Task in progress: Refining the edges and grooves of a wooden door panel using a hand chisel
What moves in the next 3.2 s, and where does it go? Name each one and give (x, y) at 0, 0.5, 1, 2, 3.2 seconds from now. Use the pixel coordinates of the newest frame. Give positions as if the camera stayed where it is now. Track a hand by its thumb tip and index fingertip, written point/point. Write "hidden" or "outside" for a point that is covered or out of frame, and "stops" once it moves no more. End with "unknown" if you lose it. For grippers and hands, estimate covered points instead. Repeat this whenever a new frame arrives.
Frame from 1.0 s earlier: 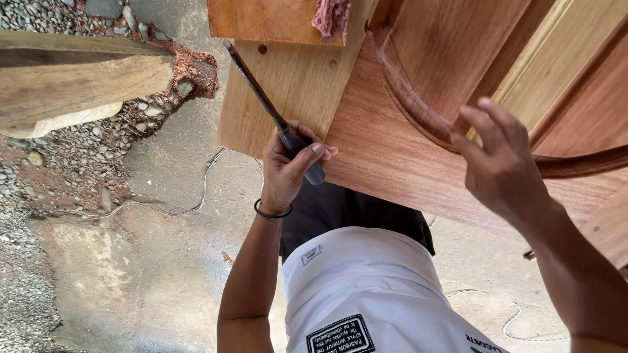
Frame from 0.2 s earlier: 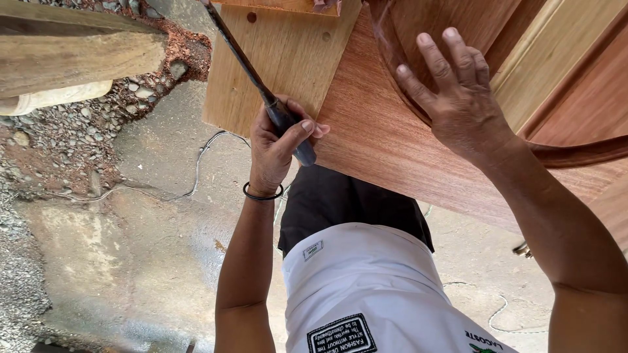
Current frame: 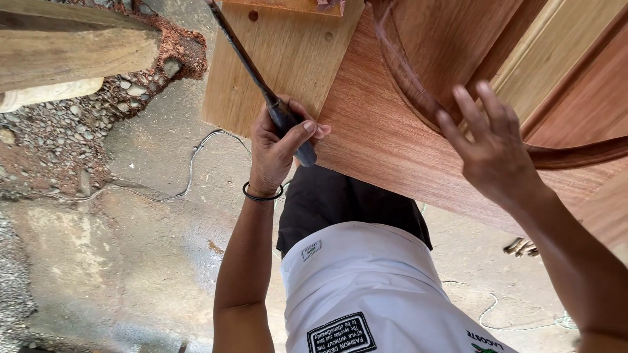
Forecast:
right hand: (479, 128)/(445, 114) (477, 119)/(435, 103) (482, 122)/(441, 108) (494, 120)/(453, 112) (474, 92)/(493, 95)

